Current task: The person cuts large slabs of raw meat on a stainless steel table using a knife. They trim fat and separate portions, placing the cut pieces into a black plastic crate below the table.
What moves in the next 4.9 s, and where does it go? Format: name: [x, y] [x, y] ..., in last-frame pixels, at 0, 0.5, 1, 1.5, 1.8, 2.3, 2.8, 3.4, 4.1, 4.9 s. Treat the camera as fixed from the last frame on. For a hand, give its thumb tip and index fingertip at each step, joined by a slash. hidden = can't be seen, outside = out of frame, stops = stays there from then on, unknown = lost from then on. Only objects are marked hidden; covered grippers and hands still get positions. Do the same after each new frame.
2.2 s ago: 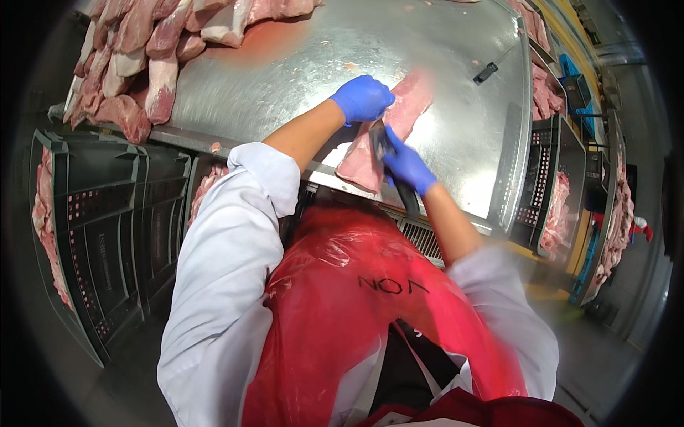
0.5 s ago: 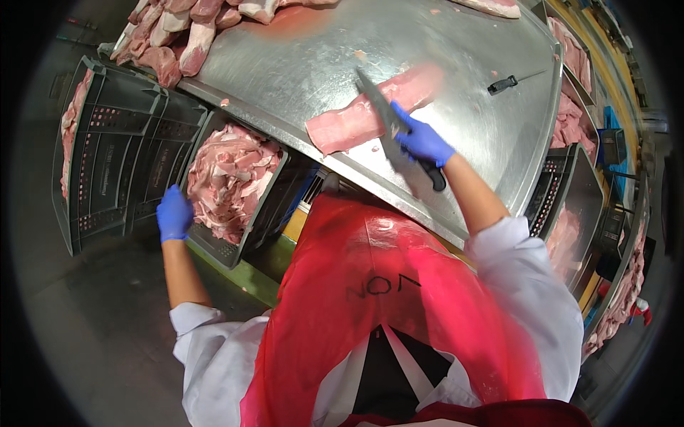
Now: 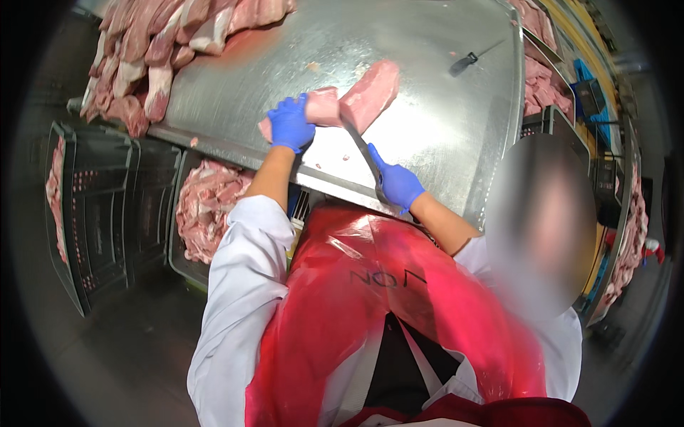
large black-handled knife: [364, 155] [445, 197] [457, 195] [442, 153] [429, 176] [436, 179] [437, 189] [372, 70] [365, 119] [451, 198]
cut half of pork loin: [308, 111] [484, 9] hidden hidden hidden hidden hidden hidden hidden hidden
long pork loin with fat cap: [260, 11] [260, 11] [260, 11] outside outside outside [326, 32] [360, 62] [357, 60] [365, 58]
left hand: [308, 123]/[303, 98] [449, 7]/outside [387, 89]/[384, 83] outside [266, 16]/[267, 21] [300, 2]/outside [323, 112]/[324, 96] [351, 64]/[346, 39] [351, 60]/[348, 38] [335, 61]/[341, 48]
right hand: [386, 180]/[374, 143] [445, 222]/[456, 190] [452, 225]/[469, 200] [440, 183]/[455, 157] [425, 200]/[444, 177] [423, 208]/[446, 188] [431, 207]/[451, 190] [371, 71]/[380, 55] [365, 118]/[375, 93] [444, 229]/[463, 200]

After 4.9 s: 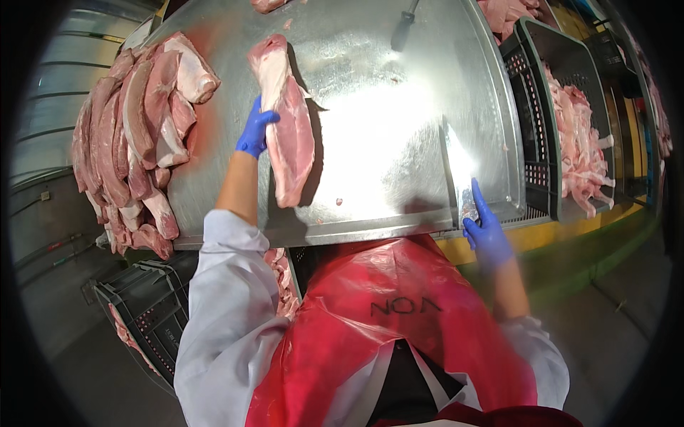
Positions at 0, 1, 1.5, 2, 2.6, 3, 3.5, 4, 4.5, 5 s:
large black-handled knife: [462, 187] [343, 99] [377, 56] [364, 106] [381, 102] [389, 157] [377, 105] [342, 120] [368, 183] [351, 189]
long pork loin with fat cap: [285, 120] [340, 143] [344, 137] stops
thin strip of meat trimming: hidden hidden hidden hidden hidden hidden hidden [326, 110] [299, 139] [283, 174]
left hand: [277, 116]/[278, 96] [325, 131]/[318, 133] [309, 114]/[300, 112] [284, 116]/[277, 113] [342, 107]/[333, 110] [317, 104]/[318, 108] [330, 110]/[330, 117] [325, 96]/[329, 106] [288, 112]/[295, 116] [262, 135]/[257, 144]
right hand: [467, 223]/[476, 182] [349, 108]/[339, 72] [371, 53]/[369, 38] [363, 112]/[353, 83] [386, 111]/[381, 74] [393, 162]/[379, 128] [380, 117]/[376, 84] [349, 135]/[340, 101] [373, 189]/[353, 155] [338, 187]/[323, 154]

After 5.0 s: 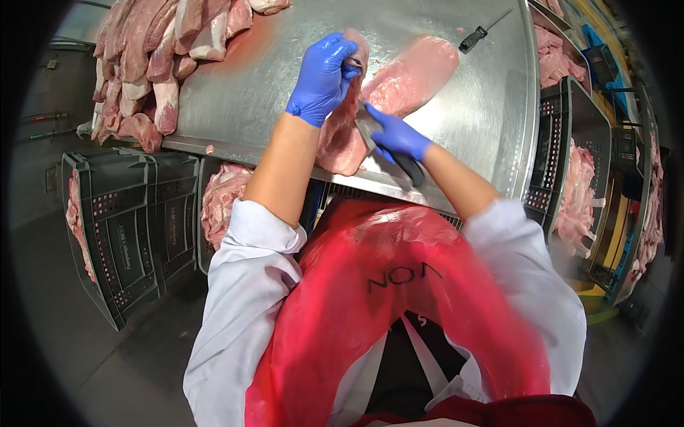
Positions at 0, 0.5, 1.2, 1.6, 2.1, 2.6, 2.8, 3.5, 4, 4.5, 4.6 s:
large black-handled knife: [381, 141] [351, 173] [377, 141] [463, 148] [496, 173] [490, 181] [487, 180] [468, 193] [491, 194] [480, 98] [469, 80]
long pork loin with fat cap: [385, 98] [385, 98] [385, 98] [373, 98] [360, 64] [367, 102] [362, 100] [372, 61] [366, 55] [359, 51] [354, 49]
thin strip of meat trimming: [352, 85] [271, 95] [188, 241] hidden hidden hidden hidden hidden hidden hidden hidden
left hand: [351, 44]/[344, 49] [208, 62]/[211, 52] [135, 261]/[135, 256] [375, 120]/[360, 89] [374, 78]/[379, 47] [384, 87]/[395, 72] [358, 102]/[368, 65] [422, 86]/[440, 68] [442, 80]/[441, 69] [440, 65]/[426, 55] [438, 61]/[423, 51]
right hand: [372, 133]/[367, 101] [353, 176]/[343, 141] [390, 159]/[379, 119] [470, 153]/[480, 121] [493, 191]/[507, 167] [484, 200]/[500, 176] [478, 198]/[496, 176] [461, 207]/[483, 187] [487, 199]/[505, 178] [475, 112]/[490, 92] [464, 89]/[478, 69]

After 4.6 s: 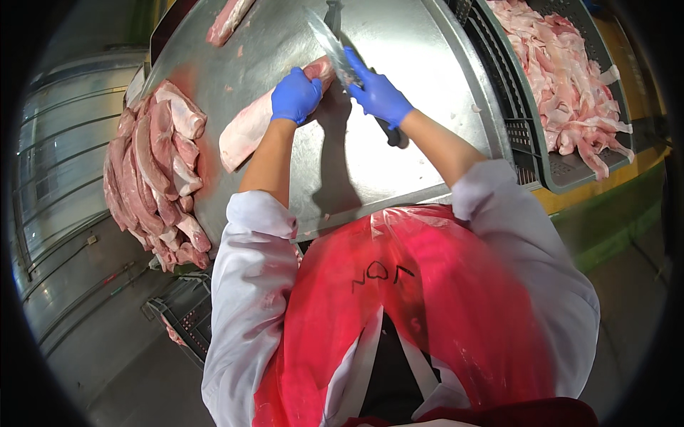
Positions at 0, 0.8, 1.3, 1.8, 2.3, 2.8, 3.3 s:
large black-handled knife: [348, 73] [316, 82] [338, 128] [300, 94] [294, 155] [271, 138] [257, 189]
long strip of white fat: hidden hidden [297, 79] [265, 91] [256, 112] [243, 125] [238, 160]
left hand: [315, 79]/[302, 79] [302, 71]/[292, 75] [315, 71]/[304, 74] [289, 58]/[272, 68] [274, 72]/[253, 76] [263, 96]/[239, 107] [223, 147]/[203, 152]
right hand: [350, 88]/[349, 52] [330, 100]/[319, 69] [342, 151]/[344, 128] [301, 110]/[299, 77] [295, 157]/[287, 131] [263, 144]/[267, 134] [254, 195]/[254, 184]

